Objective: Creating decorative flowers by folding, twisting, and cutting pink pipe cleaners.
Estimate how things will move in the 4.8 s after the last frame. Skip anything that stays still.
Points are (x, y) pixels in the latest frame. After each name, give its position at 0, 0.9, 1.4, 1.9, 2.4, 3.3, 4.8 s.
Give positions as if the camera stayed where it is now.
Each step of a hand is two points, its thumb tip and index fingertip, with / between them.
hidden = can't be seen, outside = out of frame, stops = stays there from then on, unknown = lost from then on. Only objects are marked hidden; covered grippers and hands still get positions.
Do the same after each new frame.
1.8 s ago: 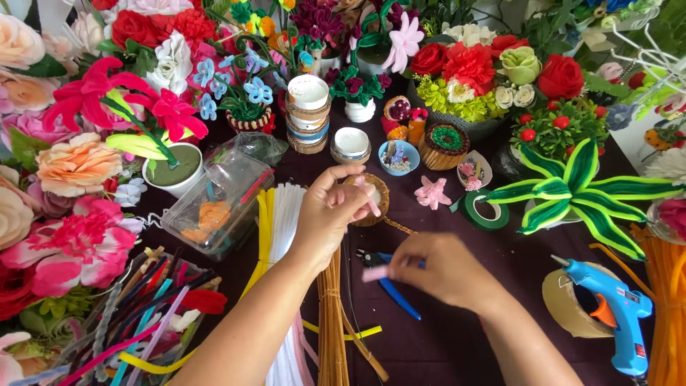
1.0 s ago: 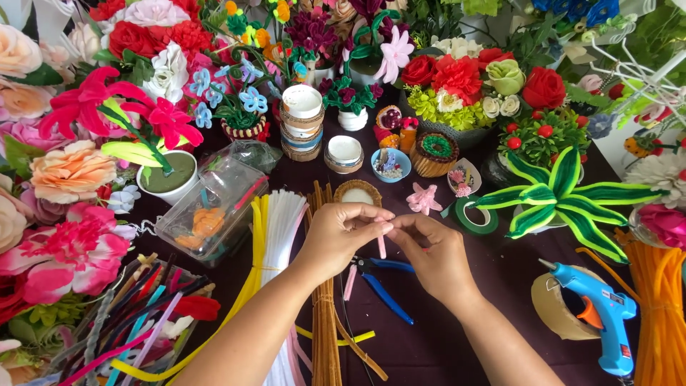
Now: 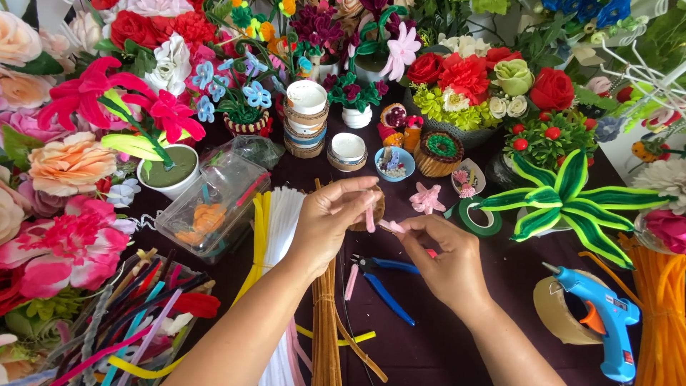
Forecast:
pink pipe cleaner piece: (370, 218) (378, 220) (395, 218) (397, 217) (381, 219) (384, 227) (398, 232)
pink pipe cleaner piece: (392, 226) (396, 218) (406, 219) (409, 219) (395, 226) hidden hidden
left hand: (375, 196)/(376, 177) (379, 200)/(375, 169) (389, 221)/(388, 173) (395, 222)/(398, 200) (379, 196)/(384, 190) (388, 205)/(391, 204) (394, 238)/(389, 230)
right hand: (401, 232)/(400, 231) (396, 224)/(393, 219) (393, 226)/(397, 227) (396, 226)/(405, 226) (387, 234)/(397, 228) (385, 240)/(388, 236) (388, 228)/(385, 227)

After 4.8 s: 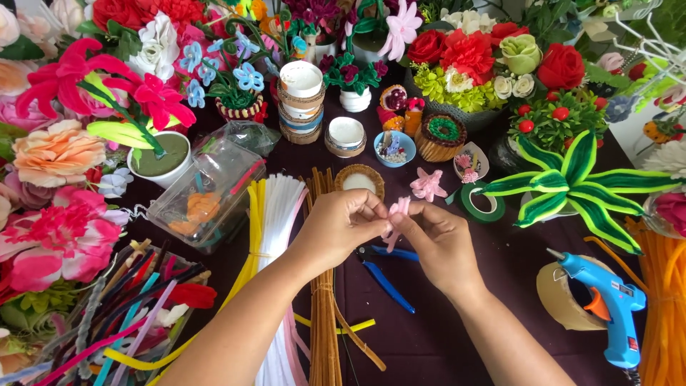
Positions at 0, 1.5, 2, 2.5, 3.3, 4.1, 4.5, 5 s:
pink pipe cleaner piece: (397, 220) (389, 214) (388, 215) (394, 230) (411, 215) (412, 212) (407, 207) (401, 248)
left hand: (393, 226)/(387, 218) (390, 211)/(394, 201) (389, 213)/(394, 205) (391, 230)/(394, 223) (407, 235)/(415, 232) (399, 222)/(408, 228) (391, 215)/(402, 225) (397, 251)/(400, 266)
right hand: (386, 216)/(384, 216) (382, 224)/(396, 220) (383, 233)/(396, 225) (403, 214)/(409, 210) (415, 207)/(420, 210) (420, 198)/(427, 209) (404, 206)/(414, 209) (404, 246)/(391, 240)

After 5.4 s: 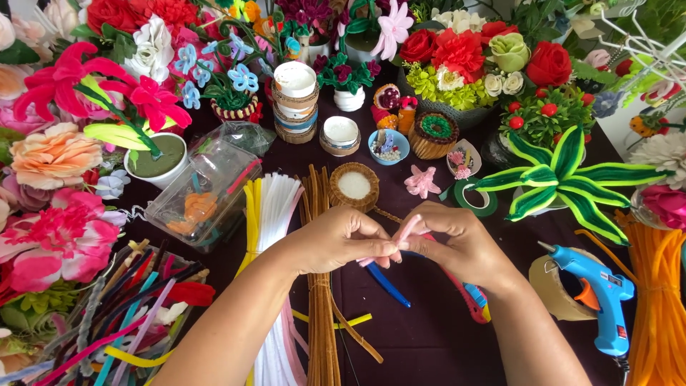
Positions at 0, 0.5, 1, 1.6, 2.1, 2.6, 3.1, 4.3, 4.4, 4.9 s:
pink pipe cleaner piece: (399, 238) (394, 215) (398, 222) (398, 261) (395, 204) (389, 230) (391, 224) (389, 221) (386, 216) (394, 213)
left hand: (394, 250)/(398, 259) (380, 232)/(377, 242) (393, 232)/(399, 248) (393, 262)/(398, 276) (386, 223)/(394, 227) (396, 212)/(400, 222) (389, 212)/(387, 215) (389, 209)/(386, 202) (391, 203)/(388, 198) (385, 203)/(388, 191)
right hand: (398, 245)/(400, 247) (394, 230)/(393, 226) (412, 223)/(406, 203) (400, 254)/(397, 251) (399, 219)/(396, 223) (407, 221)/(406, 221) (396, 206)/(392, 206) (387, 206)/(390, 200) (386, 206)/(389, 196) (385, 223)/(386, 200)

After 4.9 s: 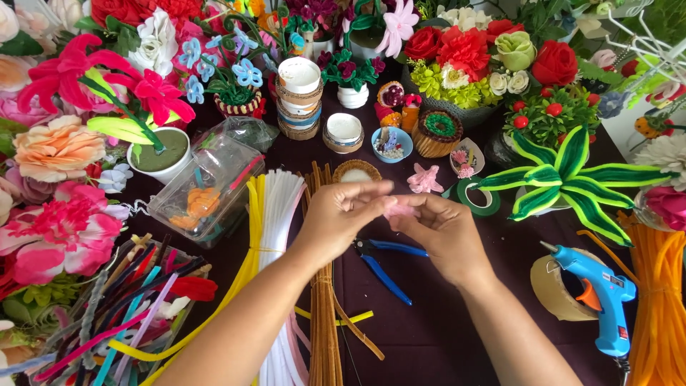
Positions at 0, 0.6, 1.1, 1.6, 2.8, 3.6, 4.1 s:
pink pipe cleaner piece: (398, 210) (399, 199) (400, 190) (394, 202) (392, 236) (391, 216) (384, 204)
left hand: (389, 201)/(392, 189) (389, 210)/(391, 203) (396, 201)/(396, 196) (401, 214)/(402, 205) (391, 241)/(392, 242) (392, 224)/(397, 217) (389, 212)/(394, 206)
right hand: (389, 220)/(390, 198) (401, 214)/(407, 181) (399, 207)/(405, 187) (401, 205)/(402, 197) (392, 230)/(385, 228) (404, 209)/(400, 209) (404, 209)/(403, 206)

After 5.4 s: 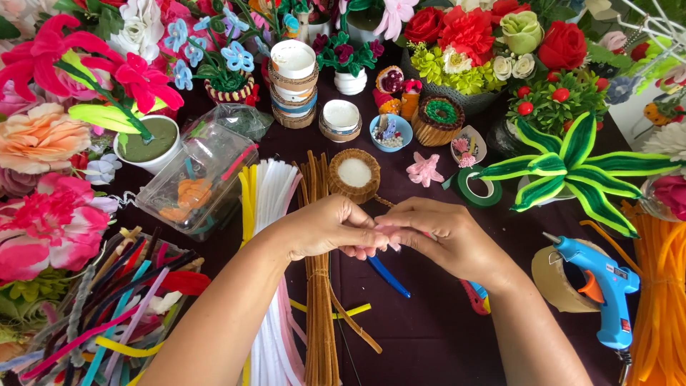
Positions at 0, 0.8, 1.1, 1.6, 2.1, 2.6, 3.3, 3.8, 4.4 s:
pink pipe cleaner piece: (388, 236) (391, 226) (387, 209) (382, 234) (403, 248) (397, 199) (379, 225) (381, 211) (386, 209)
left hand: (384, 244)/(386, 244) (385, 228)/(392, 224) (382, 216)/(390, 215) (378, 235)/(382, 234) (389, 243)/(372, 262) (389, 202)/(399, 197) (375, 225)/(383, 225) (374, 214)/(369, 236) (382, 212)/(380, 223)
right hand: (389, 235)/(375, 221) (396, 216)/(389, 215) (401, 212)/(399, 207) (390, 231)/(383, 232) (394, 242)/(394, 243) (396, 199)/(395, 197) (384, 217)/(382, 224) (386, 206)/(381, 206) (393, 204)/(395, 205)

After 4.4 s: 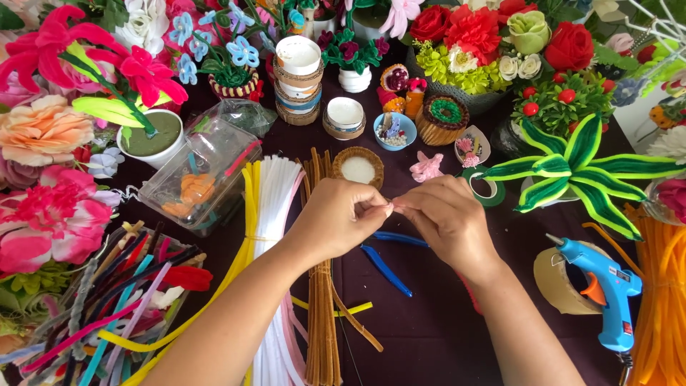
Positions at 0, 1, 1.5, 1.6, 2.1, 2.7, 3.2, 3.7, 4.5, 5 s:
pink pipe cleaner piece: (390, 207) (402, 171) (395, 206) (402, 199) (402, 195) (396, 198) (399, 198) (403, 203) (404, 202) (403, 194)
left hand: (386, 210)/(384, 222) (389, 197)/(387, 176) (396, 211)/(402, 208) (397, 208)/(403, 202) (396, 204)/(401, 197) (390, 205)/(398, 199) (392, 208)/(397, 200) (397, 210)/(398, 201) (399, 209)/(398, 205) (398, 199)/(397, 198)
right hand: (397, 202)/(399, 203) (408, 188)/(408, 186) (398, 193)/(399, 191) (401, 189)/(399, 190) (414, 185)/(403, 192) (407, 192)/(401, 186) (409, 195)/(404, 192) (410, 191)/(400, 202) (418, 193)/(397, 208) (407, 201)/(403, 199)

